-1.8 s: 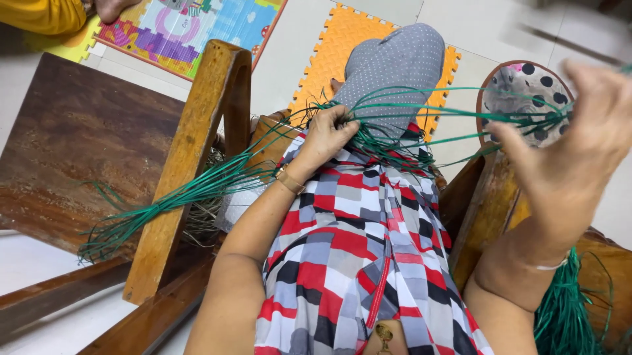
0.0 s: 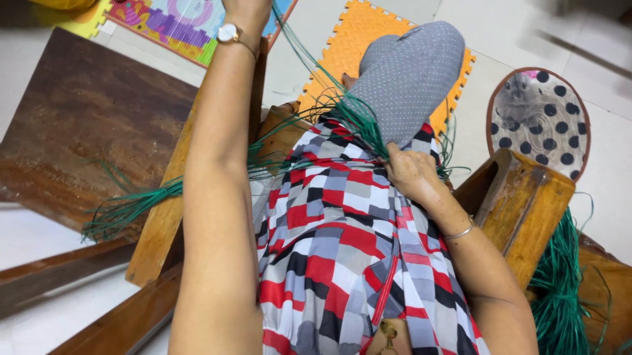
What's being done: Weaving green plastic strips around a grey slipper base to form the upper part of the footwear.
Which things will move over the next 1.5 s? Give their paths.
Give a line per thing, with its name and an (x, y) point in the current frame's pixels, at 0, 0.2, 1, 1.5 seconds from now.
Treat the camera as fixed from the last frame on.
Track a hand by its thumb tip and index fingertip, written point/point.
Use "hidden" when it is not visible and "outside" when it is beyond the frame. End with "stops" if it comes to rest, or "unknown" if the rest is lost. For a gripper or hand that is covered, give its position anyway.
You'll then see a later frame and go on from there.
loose bunch of green plastic strips: (367, 133) (375, 124) (329, 120) (329, 120)
single green plastic strip: hidden (308, 60) (323, 129) (293, 134)
right hand: (387, 160)/(396, 156) (392, 172)/(404, 141) (372, 145)/(367, 137) (340, 142)/(335, 136)

